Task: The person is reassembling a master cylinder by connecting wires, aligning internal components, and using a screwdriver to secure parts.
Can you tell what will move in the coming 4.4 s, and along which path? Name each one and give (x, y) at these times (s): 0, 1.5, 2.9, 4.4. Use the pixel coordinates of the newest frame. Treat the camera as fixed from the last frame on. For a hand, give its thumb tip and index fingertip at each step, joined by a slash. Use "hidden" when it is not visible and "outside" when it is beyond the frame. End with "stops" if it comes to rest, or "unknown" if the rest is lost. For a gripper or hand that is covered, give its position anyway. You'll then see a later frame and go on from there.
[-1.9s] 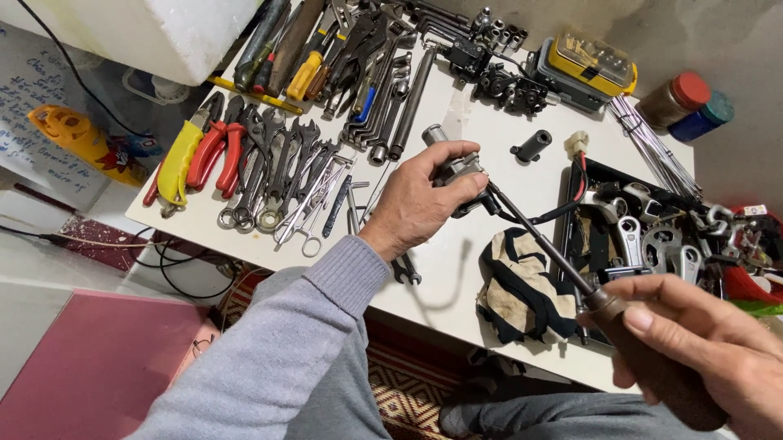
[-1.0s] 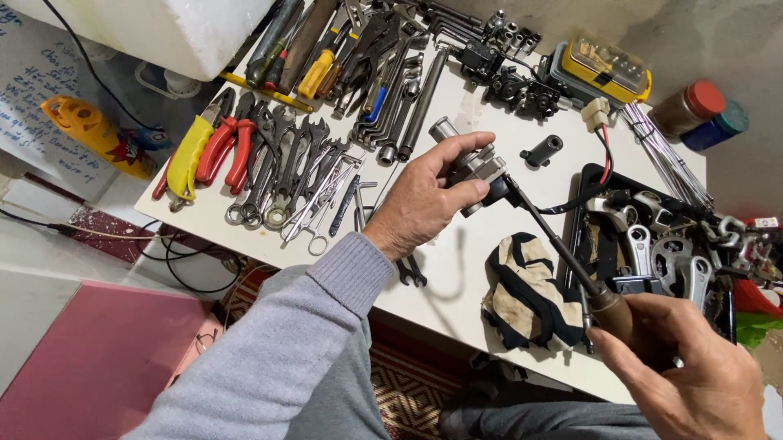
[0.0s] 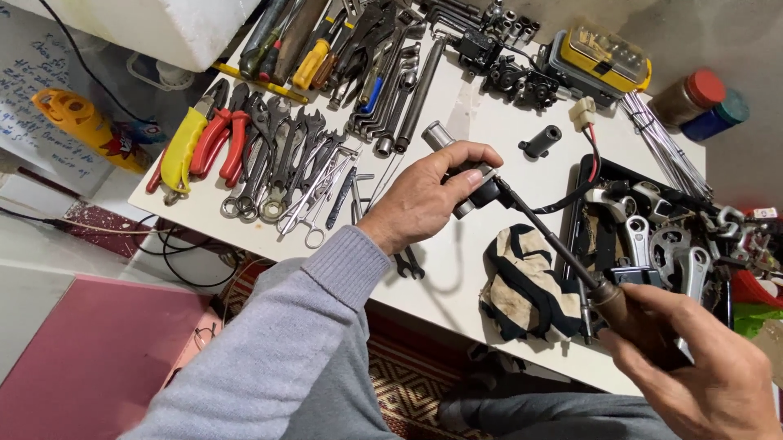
long screwdriver with brown wooden handle: (602, 291) (593, 301) (591, 304) (584, 300)
left hand: (478, 174)/(500, 166) (475, 186)/(495, 184) (479, 199)/(497, 181) (482, 216)/(489, 177)
right hand: (608, 343)/(631, 290) (628, 321)/(603, 306) (615, 327)/(595, 326) (614, 344)/(600, 337)

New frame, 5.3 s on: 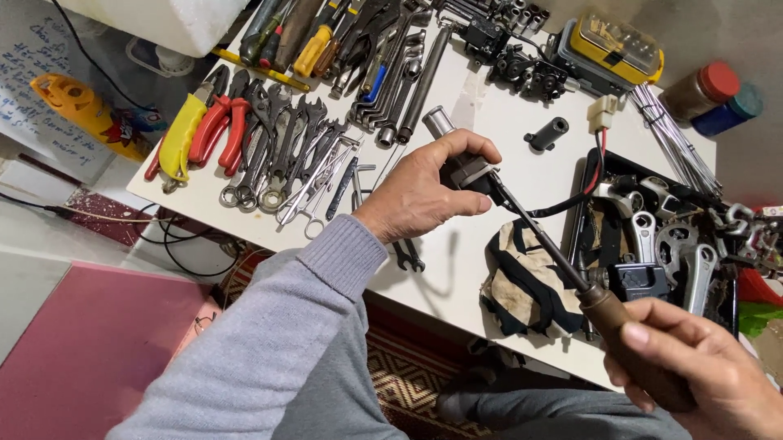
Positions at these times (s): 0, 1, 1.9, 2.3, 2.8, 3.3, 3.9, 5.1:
long screwdriver with brown wooden handle: (591, 295) (592, 294) (589, 298) (584, 296) (582, 292) (579, 289) (576, 291) (560, 288)
right hand: (626, 331)/(609, 334) (630, 321)/(604, 340) (627, 330)/(600, 345) (607, 339)/(610, 344) (609, 331)/(604, 331) (598, 332)/(595, 327) (602, 327)/(596, 330) (583, 315)/(567, 325)

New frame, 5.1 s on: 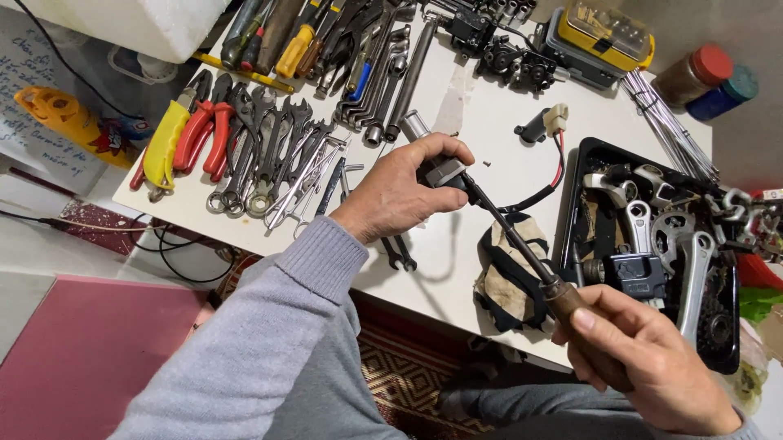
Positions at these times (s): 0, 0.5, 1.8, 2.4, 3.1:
long screwdriver with brown wooden handle: (552, 285) (543, 278) (545, 272) (576, 238) (536, 251)
metal cylinder assembly with wire and white connector: (440, 170) (439, 175) (444, 171) (444, 163) (466, 173)
left hand: (462, 200)/(470, 167) (454, 186)/(466, 168) (458, 182)/(468, 166) (450, 159)/(466, 147) (470, 163)/(477, 147)
right hand: (576, 313)/(560, 322) (563, 308)/(547, 292) (552, 311)/(564, 279) (578, 276)/(593, 251) (538, 263)/(542, 236)

